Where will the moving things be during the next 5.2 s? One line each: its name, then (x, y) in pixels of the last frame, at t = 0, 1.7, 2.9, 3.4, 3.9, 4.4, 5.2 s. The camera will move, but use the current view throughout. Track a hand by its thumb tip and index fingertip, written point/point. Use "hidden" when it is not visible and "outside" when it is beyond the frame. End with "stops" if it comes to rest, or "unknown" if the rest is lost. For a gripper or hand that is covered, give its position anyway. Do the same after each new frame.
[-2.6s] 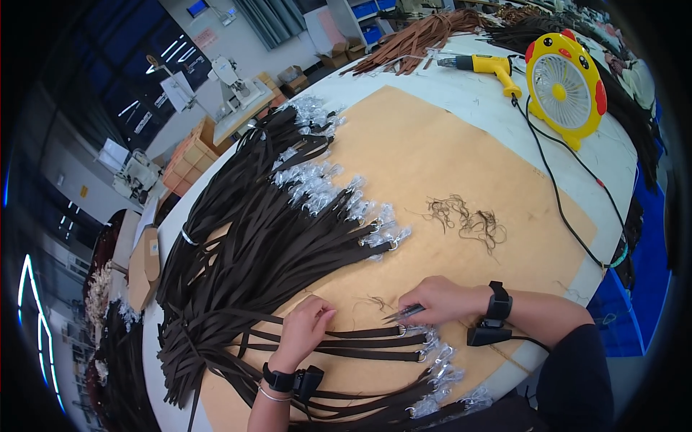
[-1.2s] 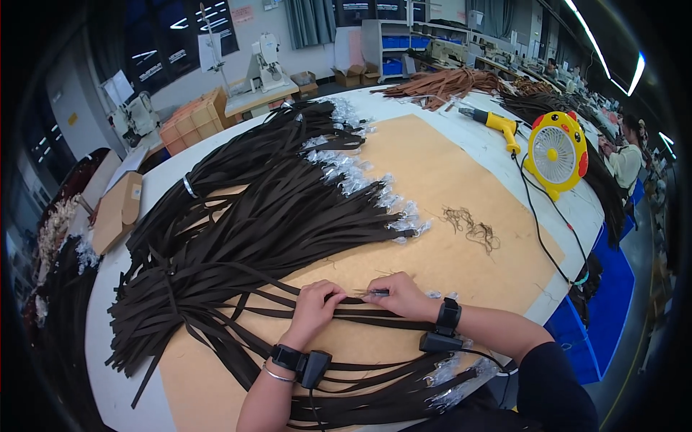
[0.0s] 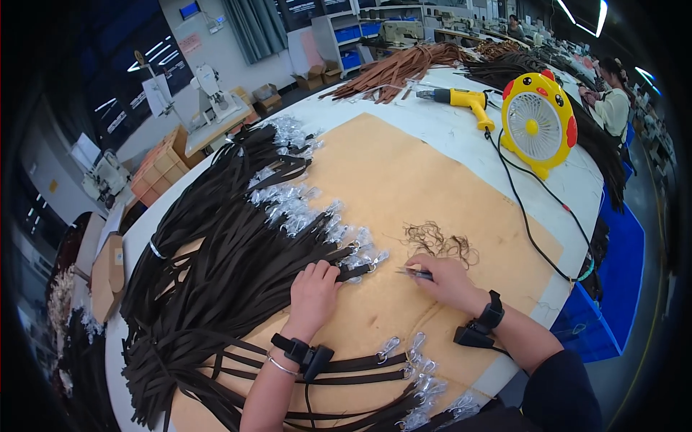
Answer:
metal thread snips: (416, 273) (417, 281) (413, 286) (412, 289) (387, 305) (377, 307) (377, 296)
dark strap with metal clasp: (344, 275) (349, 313) (349, 313) (349, 313) (352, 314) (352, 314) (357, 312)
right hand: (417, 277)/(412, 261) (410, 289)/(410, 280) (405, 293)/(406, 285) (405, 295)/(406, 288) (385, 313)/(384, 300) (379, 310)/(378, 308) (370, 307)/(374, 303)

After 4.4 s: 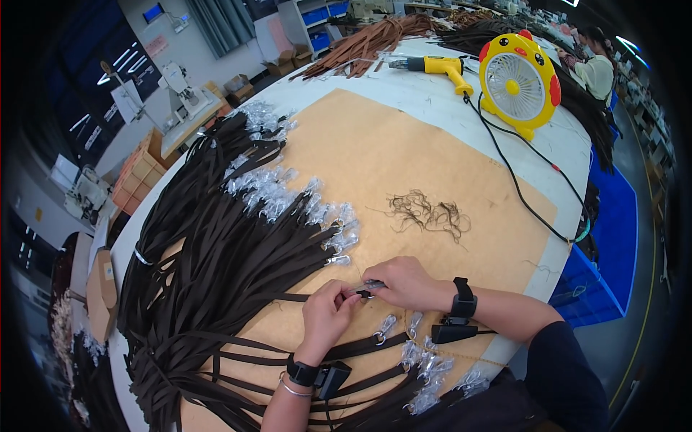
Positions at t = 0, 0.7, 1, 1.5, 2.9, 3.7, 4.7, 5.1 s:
metal thread snips: (369, 286) (368, 275) (367, 280) (369, 292) (363, 292) (377, 282) (374, 293) (364, 305)
left hand: (359, 298)/(352, 294) (353, 295)/(351, 286) (362, 293)/(357, 287) (354, 290)/(352, 289) (352, 289)/(351, 290) (348, 281)/(345, 282) (335, 289)/(333, 278) (345, 306)/(348, 294)
right hand: (372, 290)/(371, 287) (362, 287)/(366, 283) (360, 285)/(364, 280) (380, 299)/(380, 287) (374, 301)/(369, 292) (377, 293)/(381, 283) (374, 303)/(373, 293) (370, 309)/(369, 299)

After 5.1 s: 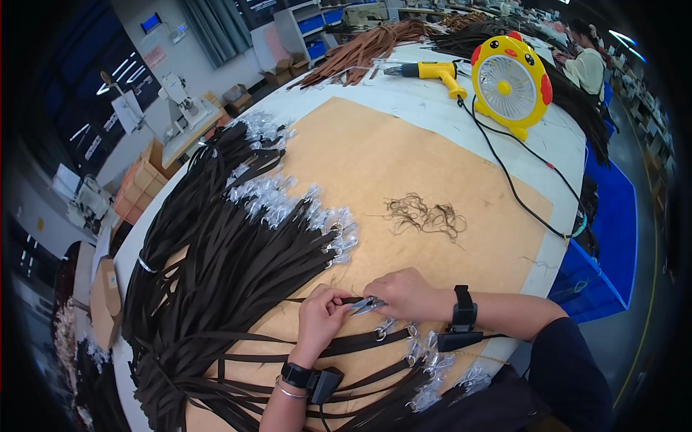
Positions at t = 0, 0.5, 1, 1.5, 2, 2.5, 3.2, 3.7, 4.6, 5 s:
metal thread snips: (365, 306) (366, 291) (360, 283) (362, 291) (367, 279) (371, 298) (367, 300) (365, 301) (371, 259) (363, 255)
dark strap with metal clasp: (343, 300) (344, 302) (349, 302) (349, 302) (350, 303) (349, 301) (348, 303) (347, 302) (340, 295) (337, 323)
left hand: (347, 308)/(349, 296) (353, 308)/(354, 296) (357, 305)/(352, 295) (352, 299)/(350, 293) (362, 304)/(359, 296) (357, 298)/(353, 297) (356, 295)/(354, 296) (353, 296)/(351, 298) (314, 290)/(319, 268) (313, 327)/(315, 322)
right hand: (372, 310)/(370, 300) (372, 295)/(372, 286) (364, 288)/(363, 282) (360, 299)/(365, 293) (361, 288)/(364, 285) (381, 304)/(379, 294) (377, 306)/(382, 299) (373, 306)/(369, 296) (364, 268)/(363, 266) (359, 260)/(355, 270)

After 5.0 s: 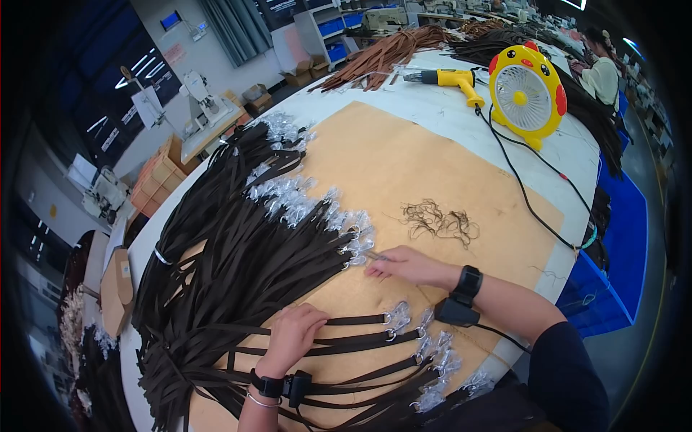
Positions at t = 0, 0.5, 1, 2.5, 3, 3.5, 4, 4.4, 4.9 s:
metal thread snips: (377, 256) hidden hidden (371, 303) (372, 293) (372, 293) (363, 305) (370, 293) (370, 284)
dark strap with metal clasp: (351, 340) (358, 399) hidden hidden hidden hidden hidden hidden hidden
dark strap with metal clasp: (348, 321) (355, 400) hidden hidden hidden hidden hidden hidden hidden
dark strap with metal clasp: hidden (331, 301) (347, 281) (340, 296) stops
dark strap with metal clasp: (389, 341) (374, 398) hidden hidden hidden hidden hidden hidden hidden
left hand: (324, 324)/(327, 319) (342, 401)/(348, 397) (345, 301)/(341, 287) (359, 317)/(356, 307) (354, 322)/(356, 309) (357, 311)/(357, 308) (351, 312)/(352, 307) (357, 316)/(356, 309) (357, 311)/(355, 309)
right hand: (374, 261)/(369, 271) (383, 292)/(377, 290) (380, 306)/(374, 298) (372, 312)/(368, 305) (362, 302)/(367, 298) (362, 300)/(367, 295) (360, 318)/(362, 306) (360, 304)/(364, 300) (366, 297)/(367, 282)

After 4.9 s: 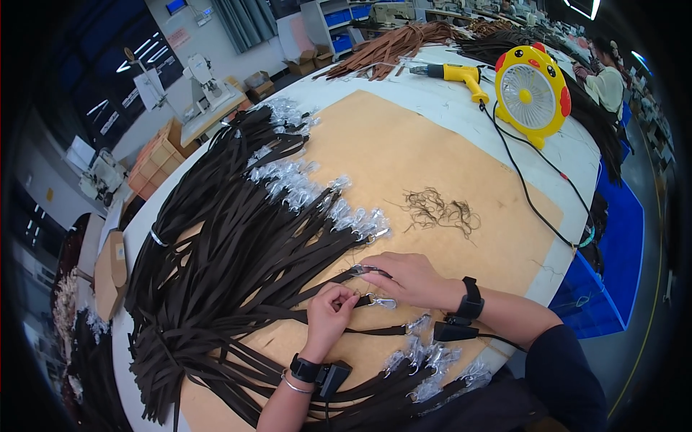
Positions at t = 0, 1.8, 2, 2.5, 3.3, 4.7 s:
metal thread snips: (370, 270) (377, 284) (380, 278) (371, 291) (382, 282) (363, 310)
left hand: (355, 298)/(353, 296) (348, 289)/(356, 272) (339, 290)/(345, 271) (353, 315)/(347, 308) (367, 316)/(362, 305) (354, 304)/(353, 304)
right hand: (366, 283)/(367, 268) (378, 296)/(381, 290) (378, 286)/(381, 279) (367, 299)/(363, 290) (378, 290)/(375, 277) (375, 316)/(376, 307)

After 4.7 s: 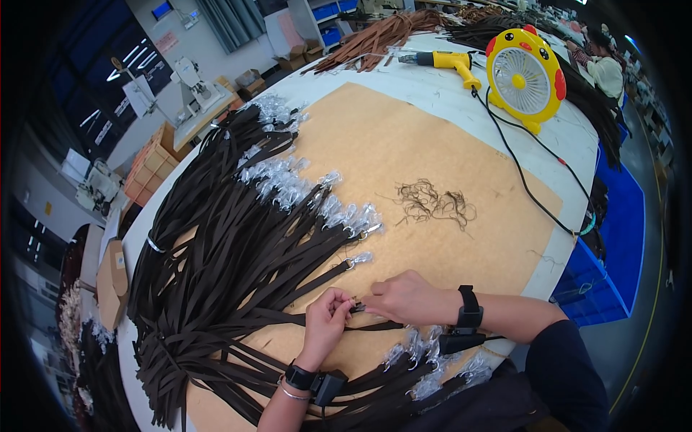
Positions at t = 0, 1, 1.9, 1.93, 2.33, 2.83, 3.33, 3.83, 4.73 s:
metal thread snips: (359, 308) (355, 278) (402, 224) (400, 227) (359, 278) (355, 284) (353, 285) (350, 288) (381, 261)
dark strap with metal clasp: (346, 311) (348, 310) (343, 333) stops
dark strap with metal clasp: (329, 275) (329, 275) (341, 286) (341, 286) (342, 290) stops
left hand: (350, 302)/(350, 301) (332, 307)/(337, 292) (346, 288)/(343, 279) (346, 288)/(342, 280) (342, 283)/(340, 285) (343, 282)/(342, 283) (342, 283)/(342, 284) (340, 286)/(338, 286) (368, 309)/(369, 303)
right hand: (371, 313)/(372, 304) (356, 286)/(356, 276) (403, 240)/(401, 226) (401, 238)/(400, 224) (363, 285)/(359, 269) (364, 291)/(365, 282) (370, 289)/(371, 284) (361, 291)/(358, 284) (378, 268)/(374, 255)

